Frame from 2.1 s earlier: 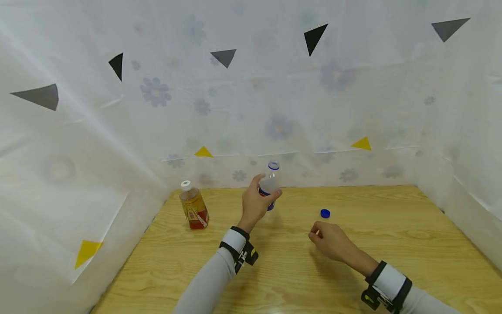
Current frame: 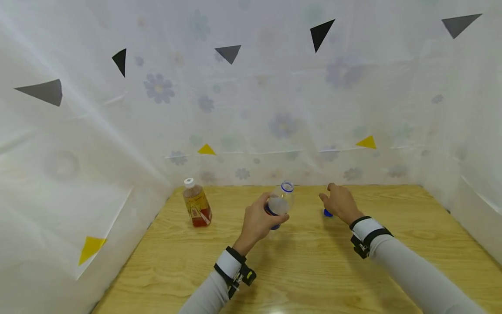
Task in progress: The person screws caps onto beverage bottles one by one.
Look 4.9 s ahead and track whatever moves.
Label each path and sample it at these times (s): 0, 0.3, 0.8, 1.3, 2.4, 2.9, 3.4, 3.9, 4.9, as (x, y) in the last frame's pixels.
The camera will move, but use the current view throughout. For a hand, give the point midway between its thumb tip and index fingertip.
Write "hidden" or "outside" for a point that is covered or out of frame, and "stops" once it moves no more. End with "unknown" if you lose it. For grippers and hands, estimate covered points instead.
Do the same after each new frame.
blue bottle cap: (328, 213) (327, 211) (327, 209) (332, 196) (331, 200) (314, 178) (296, 178) (292, 185) (292, 187)
right hand: (327, 193) (325, 208) (330, 214) (331, 199) (329, 206) (313, 179) (295, 180) (291, 186) (292, 187)

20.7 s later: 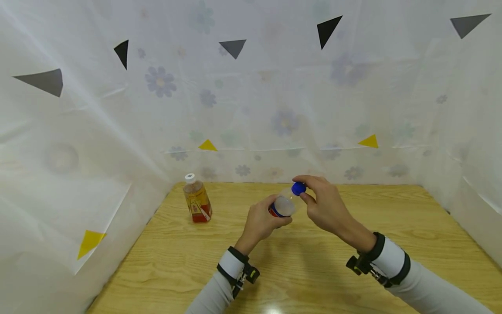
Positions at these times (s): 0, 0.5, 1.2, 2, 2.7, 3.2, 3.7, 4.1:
clear plastic bottle with blue and red label: (284, 206) (284, 206) (285, 205) (284, 206) (285, 206) (283, 205) (274, 200) (256, 175)
blue bottle cap: (299, 188) (298, 188) (299, 189) (298, 188) (300, 189) (297, 187) (283, 177) (259, 151)
left hand: (290, 209) (289, 208) (291, 209) (291, 209) (290, 209) (289, 209) (281, 200) (266, 180)
right hand: (299, 188) (299, 187) (301, 189) (300, 189) (299, 188) (305, 200) (310, 208) (313, 210)

